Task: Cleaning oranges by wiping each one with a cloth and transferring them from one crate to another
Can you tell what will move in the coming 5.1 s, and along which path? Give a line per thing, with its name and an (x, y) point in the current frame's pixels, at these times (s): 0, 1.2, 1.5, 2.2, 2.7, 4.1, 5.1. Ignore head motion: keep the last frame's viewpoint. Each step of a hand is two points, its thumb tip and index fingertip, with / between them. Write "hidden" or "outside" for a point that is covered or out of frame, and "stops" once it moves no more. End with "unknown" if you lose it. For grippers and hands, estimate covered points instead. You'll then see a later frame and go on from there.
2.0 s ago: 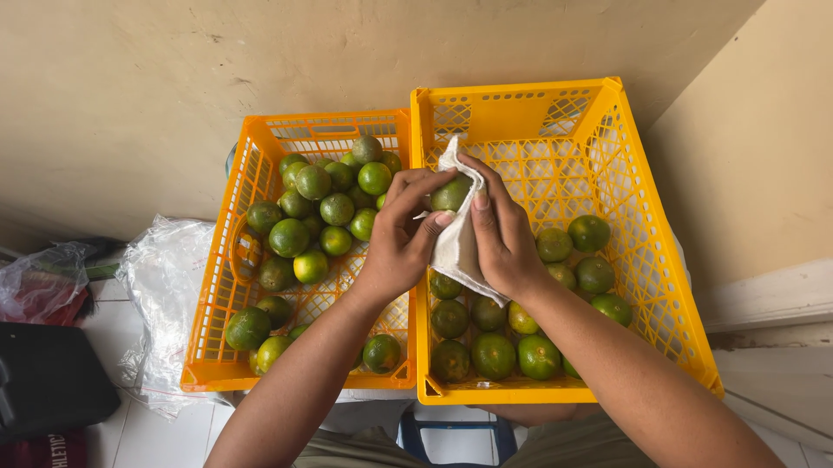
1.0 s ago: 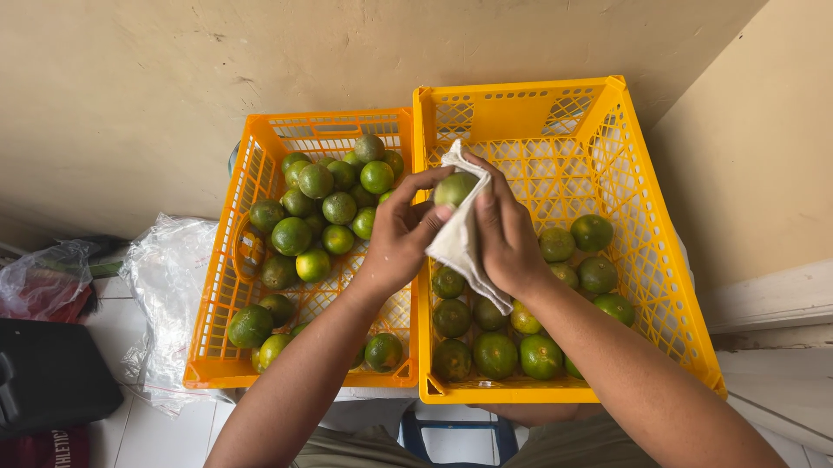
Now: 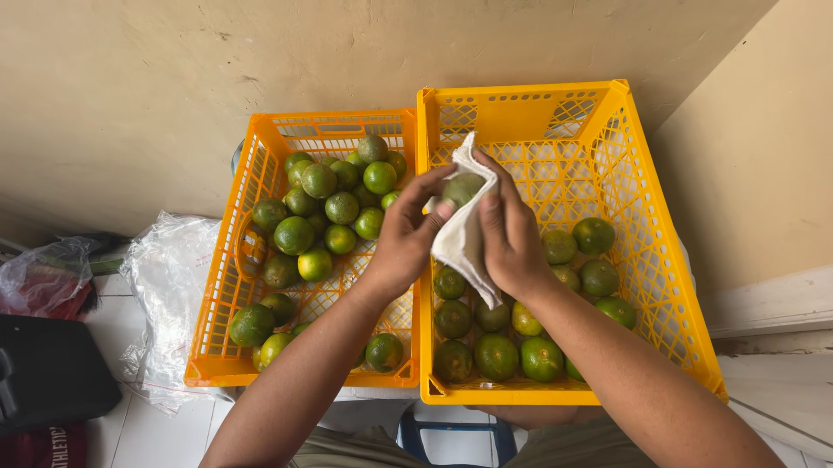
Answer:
dull green orange: (462, 192) (437, 196) (467, 198) (452, 193) (450, 189) (449, 188) (440, 192)
left hand: (452, 205)/(451, 165) (411, 190)/(426, 173) (448, 207)/(458, 175) (428, 190)/(440, 172) (441, 199)/(441, 170) (449, 204)/(446, 164) (421, 186)/(437, 201)
right hand: (484, 201)/(473, 150) (451, 225)/(456, 160) (495, 197)/(479, 152) (468, 211)/(462, 157) (463, 208)/(460, 156) (463, 211)/(459, 159) (442, 224)/(455, 162)

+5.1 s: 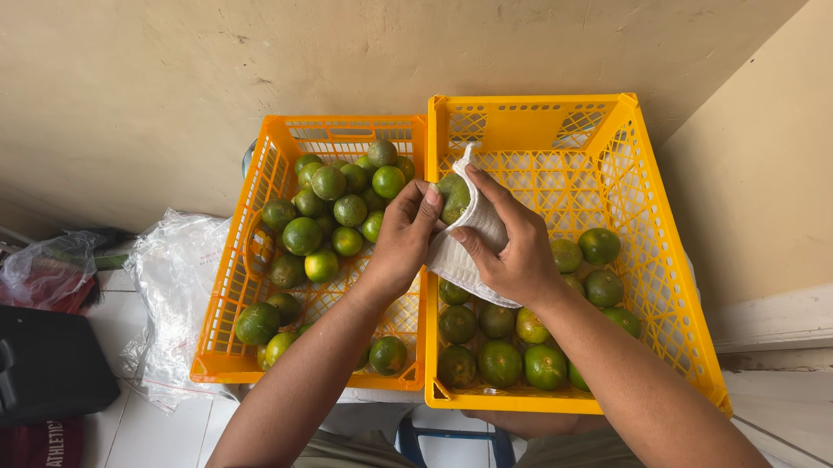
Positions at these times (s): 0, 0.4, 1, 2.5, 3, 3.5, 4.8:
white cloth with printed lettering: (469, 241) (475, 245) (480, 245) (467, 243) (468, 257) stops
dull green orange: (452, 198) (468, 204) (471, 195) (460, 197) stops
left hand: (434, 191)/(448, 207) (464, 220)/(455, 209) (460, 212)/(460, 193) (450, 196)/(459, 181) (453, 209)/(453, 172) (454, 208)/(463, 171) (455, 216)/(451, 181)
right hand: (454, 229)/(469, 169) (489, 212)/(478, 169) (498, 203)/(490, 158) (465, 224)/(476, 163) (478, 224)/(479, 164) (472, 225)/(481, 161) (461, 232)/(477, 164)

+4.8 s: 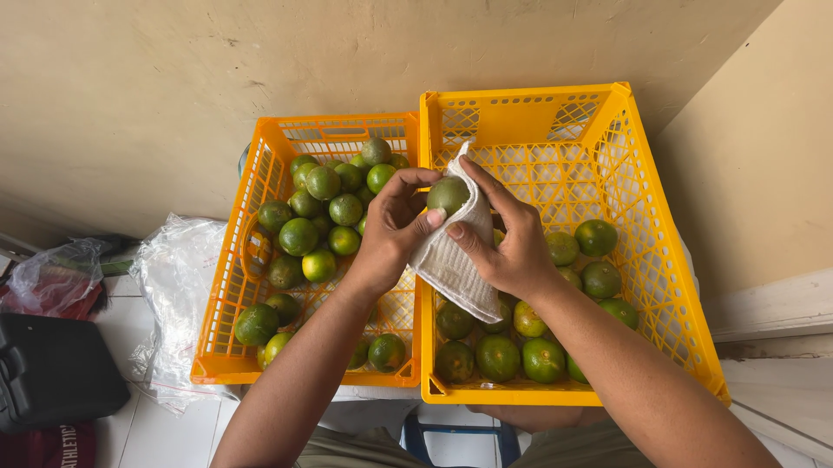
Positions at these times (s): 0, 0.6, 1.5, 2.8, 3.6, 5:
white cloth with printed lettering: (457, 254) (455, 239) (457, 240) (461, 234) (463, 252) (457, 237)
left hand: (444, 213)/(440, 178) (423, 186)/(445, 176) (424, 185)/(445, 173) (439, 194)/(442, 164) (450, 215)/(448, 170) (422, 192)/(445, 171)

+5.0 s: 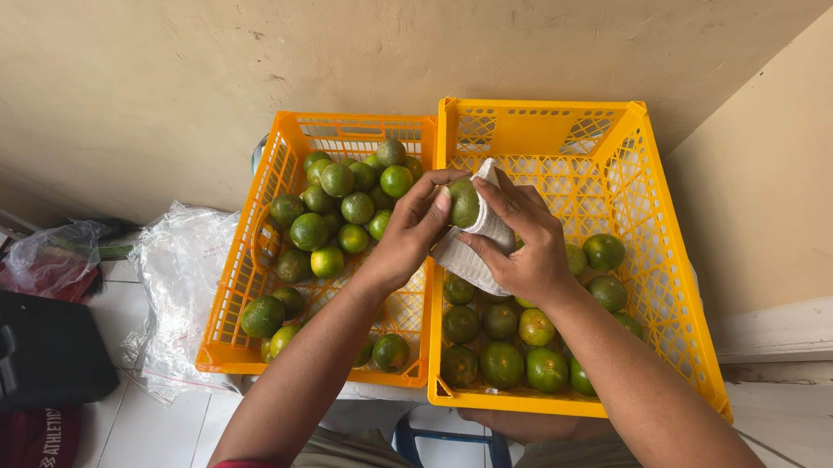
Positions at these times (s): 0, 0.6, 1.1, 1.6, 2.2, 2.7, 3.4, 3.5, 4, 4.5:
white cloth with printed lettering: (476, 239) (478, 239) (481, 242) (477, 235) (501, 192) (428, 212) (459, 210) (455, 206) (436, 198) (437, 197)
dull green orange: (463, 203) (468, 201) (473, 205) (471, 209) (418, 166) (332, 145) (497, 190) (506, 197) (493, 220) (496, 219)
left hand: (443, 193)/(465, 174) (465, 210)/(477, 179) (468, 213)/(478, 181) (467, 205)/(477, 188) (407, 166)/(402, 156) (316, 147)/(312, 144) (479, 222)/(475, 188) (477, 245)/(474, 229) (453, 252)/(450, 238) (455, 252)/(455, 236)
right hand: (462, 231)/(476, 173) (466, 234)/(482, 167) (475, 231)/(488, 161) (469, 237)/(470, 167) (526, 183)/(516, 164) (427, 253)/(412, 238) (495, 192)/(515, 172) (507, 195)/(524, 180) (494, 214)/(504, 203) (495, 214)/(504, 200)

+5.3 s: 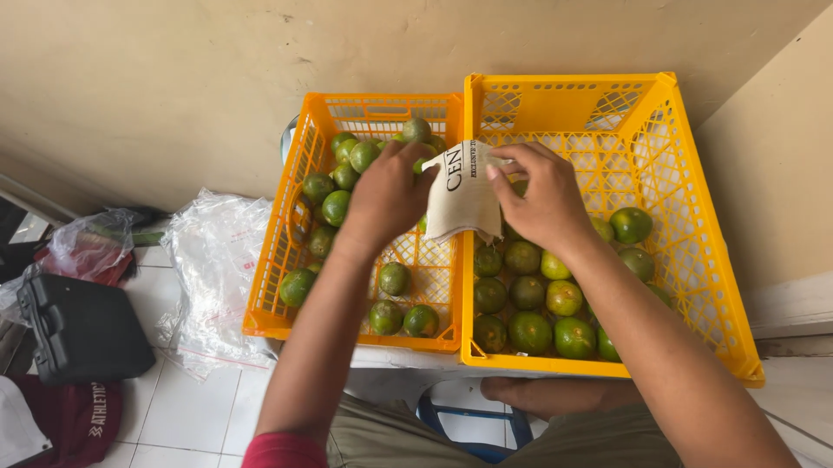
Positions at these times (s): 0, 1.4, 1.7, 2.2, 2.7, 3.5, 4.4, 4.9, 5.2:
white cloth with printed lettering: (462, 191) (443, 180) (523, 165) (545, 164) (534, 183) (524, 177) (532, 186) (526, 185) (515, 192)
glossy green orange: (340, 208) (359, 193) (397, 171) (508, 146) (517, 171) (508, 163) (518, 169) (513, 161) (503, 170)
left hand: (439, 172)/(431, 155) (372, 168)/(368, 185) (400, 152)/(401, 152) (498, 141)/(505, 123) (498, 158)/(520, 159) (499, 171)/(492, 150) (526, 187)/(504, 167) (517, 176)/(508, 151) (487, 156)/(490, 163)
right hand: (495, 169)/(489, 150) (460, 213)/(448, 187) (545, 135)/(539, 151) (609, 154)/(537, 129) (570, 146)/(564, 138) (545, 167)/(524, 123) (554, 161)/(533, 133) (551, 159)/(527, 128) (531, 172)/(518, 134)

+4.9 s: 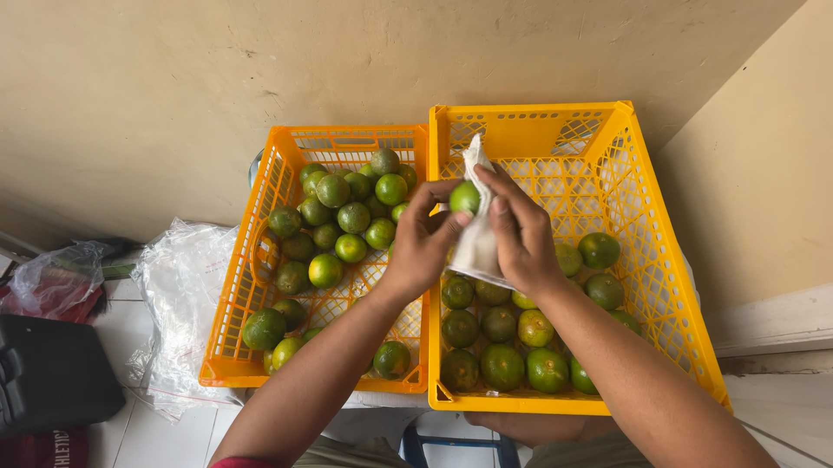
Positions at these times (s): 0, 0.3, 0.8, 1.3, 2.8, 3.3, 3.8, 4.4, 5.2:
left hand: (472, 213)/(463, 187) (443, 192)/(449, 198) (476, 220)/(466, 179) (472, 214)/(463, 167) (460, 204)/(470, 191) (438, 188)/(463, 186) (476, 217)/(468, 177) (465, 212)/(465, 172) (444, 194)/(455, 173)
right hand: (499, 199)/(476, 168) (481, 212)/(468, 173) (508, 194)/(489, 158) (489, 203)/(481, 159) (511, 199)/(494, 157) (487, 209)/(478, 167) (489, 210)/(482, 165) (500, 206)/(492, 164) (493, 208)/(486, 165)

